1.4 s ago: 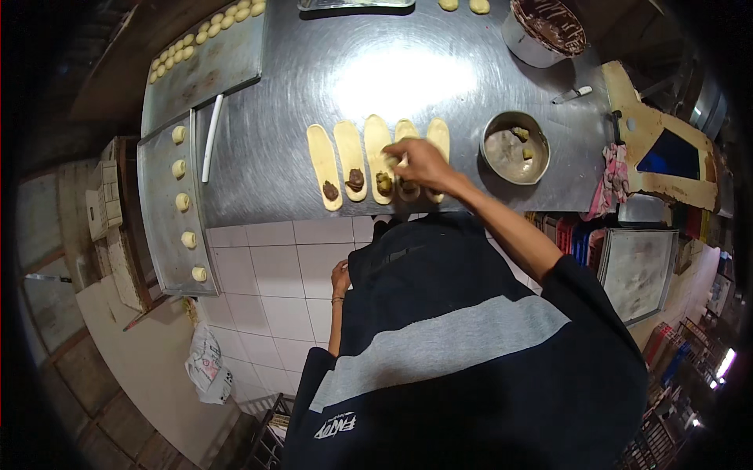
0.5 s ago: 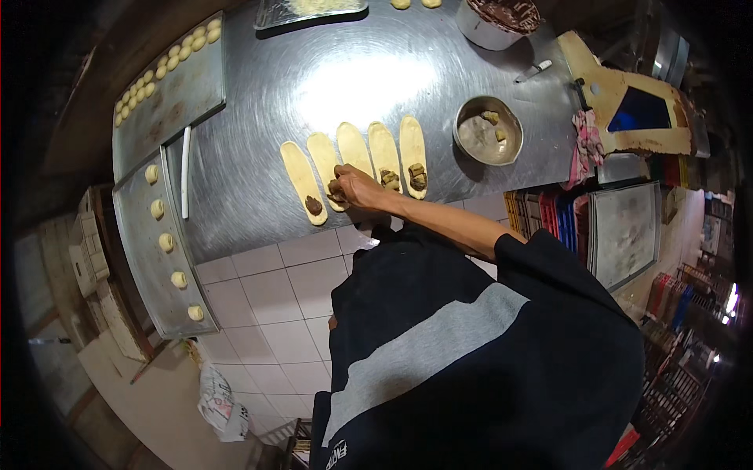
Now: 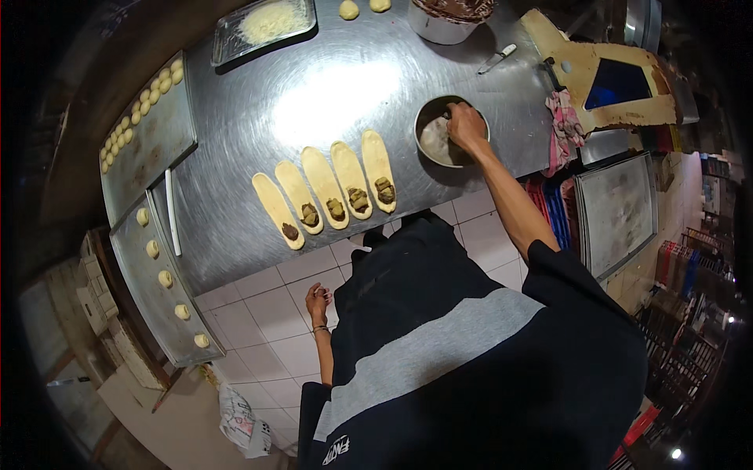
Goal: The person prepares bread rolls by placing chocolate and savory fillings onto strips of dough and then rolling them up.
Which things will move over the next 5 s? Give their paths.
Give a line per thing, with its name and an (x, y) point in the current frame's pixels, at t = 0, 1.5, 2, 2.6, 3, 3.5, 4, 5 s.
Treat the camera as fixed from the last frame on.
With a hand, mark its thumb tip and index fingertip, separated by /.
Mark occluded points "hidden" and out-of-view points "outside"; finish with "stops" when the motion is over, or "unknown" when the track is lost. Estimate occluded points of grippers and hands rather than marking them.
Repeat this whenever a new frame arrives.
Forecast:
round metal bowl: (451, 132) (451, 132) (451, 132) (451, 132) (451, 132) (427, 150) (528, 93) (528, 93)
pink patterned cloth: (564, 129) (564, 129) (564, 129) (564, 129) (564, 129) (564, 129) (537, 108) (523, 100)
yellow-brown filling chunks: hidden (399, 137) (318, 213) (318, 218) (300, 237) stops
left hand: (320, 288)/(319, 283) (353, 297)/(351, 295) (317, 219)/(313, 214) (336, 208)/(326, 201) (301, 228)/(295, 220) (355, 178)/(353, 170) (401, 133)/(405, 128) (417, 94)/(427, 99)
right hand: (451, 116)/(449, 105) (409, 136)/(406, 122) (339, 194)/(334, 188) (333, 200)/(332, 194) (324, 200)/(310, 190) (492, 137)/(497, 123) (511, 130)/(517, 123) (453, 140)/(457, 96)

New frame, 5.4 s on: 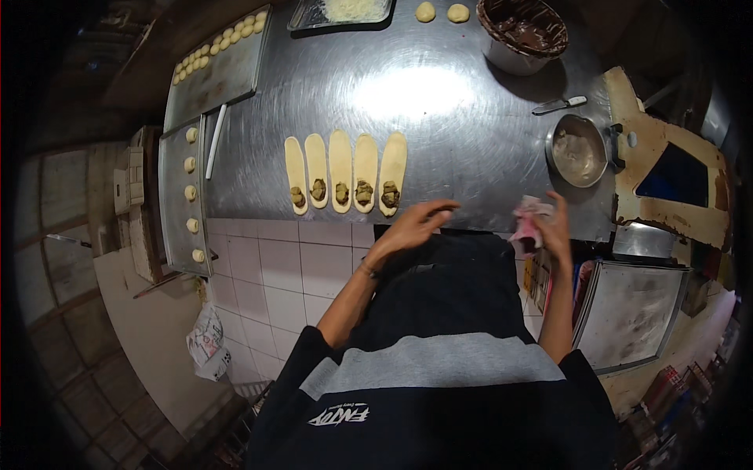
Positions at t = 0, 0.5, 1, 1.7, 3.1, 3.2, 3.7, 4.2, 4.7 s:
pink patterned cloth: (529, 223) (611, 226) stops
strip of dough: (295, 174) (295, 174) (326, 167) (351, 155) (347, 147) (348, 145) (347, 150) (342, 157) (350, 154)
yellow-brown filling chunks: (298, 196) (298, 196) (329, 192) (355, 182) hidden hidden hidden hidden hidden
left hand: (449, 211)/(457, 204) (323, 198)/(326, 192) (376, 182)/(373, 170) (400, 179)/(401, 169) (389, 163)/(389, 156) (389, 162)/(388, 156) (392, 185)/(394, 167) (392, 183)/(389, 167) (396, 184)/(399, 170)
right hand: (537, 211)/(546, 198) (572, 184)/(580, 175) (390, 213)/(394, 209) (406, 191)/(410, 190) (392, 171)/(391, 166) (395, 152)/(394, 151) (399, 155)/(399, 153) (404, 187)/(402, 194) (409, 173)/(412, 172)

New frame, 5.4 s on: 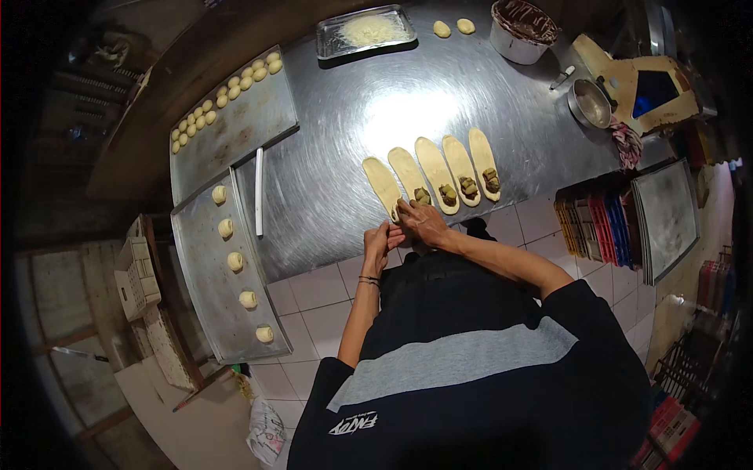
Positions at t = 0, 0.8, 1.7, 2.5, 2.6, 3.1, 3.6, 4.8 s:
strip of dough: (384, 188) (377, 201) (353, 135) (393, 186) (394, 185) (404, 183) (416, 196) (439, 212)
left hand: (389, 222)/(396, 226) (385, 239)/(384, 225) (353, 146)/(348, 147) (409, 227)/(400, 209) (410, 229)/(404, 210) (422, 242)/(412, 222) (430, 225)/(421, 214) (414, 174)/(411, 175)
right hand: (408, 223)/(404, 214) (408, 239)/(391, 221) (366, 154)/(361, 145) (413, 224)/(408, 213) (415, 226)/(410, 217) (417, 215)/(414, 210) (442, 211)/(436, 206) (433, 175)/(432, 168)

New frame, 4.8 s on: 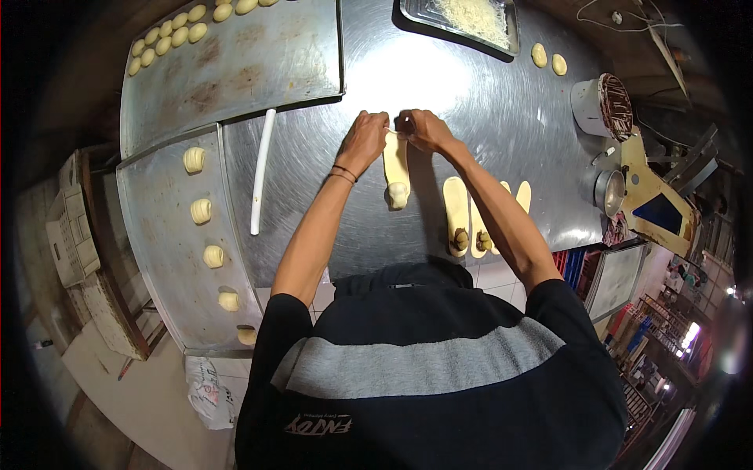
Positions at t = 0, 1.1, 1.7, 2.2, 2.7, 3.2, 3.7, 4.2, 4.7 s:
strip of dough: (397, 172) (395, 159) (394, 147) (397, 148) (396, 122) (350, 148) (278, 274) (220, 223) (186, 169)
left hand: (384, 128)/(381, 127) (389, 203)/(394, 176) (387, 145)/(377, 121) (390, 161)/(387, 139) (378, 123)/(370, 111) (348, 121)/(327, 109) (270, 224)/(257, 217) (246, 172)/(231, 168) (225, 142)/(196, 144)
right hand: (403, 133)/(404, 125) (403, 198)/(405, 174) (398, 141)/(403, 128) (402, 158)/(400, 135) (412, 121)/(419, 110) (376, 124)/(381, 95) (369, 165)/(360, 147) (403, 177)/(408, 142) (430, 195)/(441, 166)

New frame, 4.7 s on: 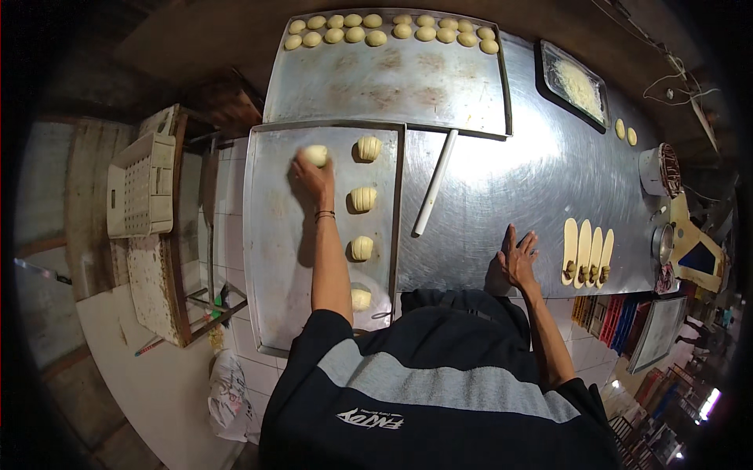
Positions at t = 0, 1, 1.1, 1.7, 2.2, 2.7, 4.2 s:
strip of dough: (314, 156) (332, 147) (321, 126) stops
strip of dough: (569, 251) (569, 251) (569, 251) (569, 251) (535, 210) (526, 196) (524, 195)
yellow-brown filling chunks: (569, 270) (569, 270) (569, 270) (569, 270) (537, 234) (523, 218) hidden
left hand: (317, 157)/(288, 149) (330, 162)/(308, 139) (318, 157)/(294, 136) (423, 194)/(424, 187) (472, 204)/(471, 193) (456, 192)/(463, 183) (447, 194)/(459, 169)
right hand: (497, 253)/(511, 226) (482, 256)/(510, 227) (473, 252)/(502, 223) (459, 239)/(456, 221) (471, 222)/(478, 224) (471, 192)/(472, 189) (463, 190)/(463, 187)

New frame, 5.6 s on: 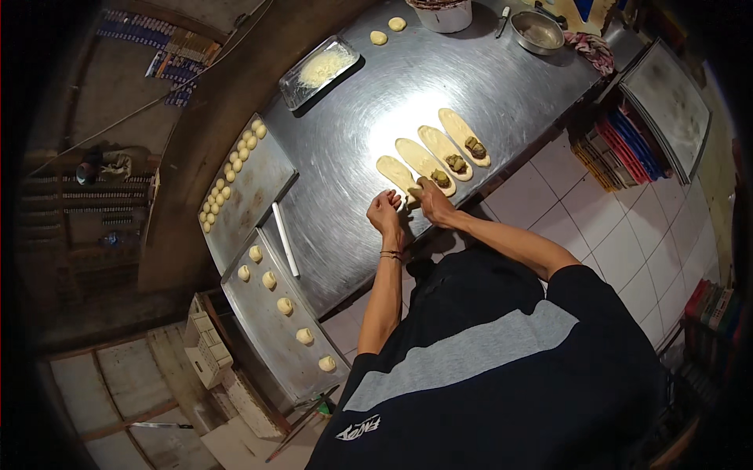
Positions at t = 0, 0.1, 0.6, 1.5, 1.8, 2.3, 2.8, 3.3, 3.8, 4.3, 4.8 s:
strip of dough: (398, 177) (398, 177) (399, 180) (407, 188) (405, 173) (361, 157) (427, 207) (444, 216) (435, 201) (443, 206) (440, 206)
left hand: (384, 192)/(389, 193) (385, 200)/(394, 201) (400, 201)/(406, 202) (407, 205)/(409, 201) (392, 173)/(393, 172) (365, 163)/(362, 164) (454, 238)/(450, 239) (470, 247)/(461, 235) (472, 244)/(460, 232) (473, 242)/(461, 229) (469, 239)/(460, 233)
right hand: (416, 191)/(416, 189) (413, 191)/(417, 186) (415, 195)/(416, 194) (439, 209)/(424, 194) (411, 179)/(403, 167) (382, 164)/(374, 156) (466, 235)/(457, 230) (483, 244)/(469, 230) (462, 227)/(458, 220) (484, 229)/(475, 223) (480, 226)/(471, 227)

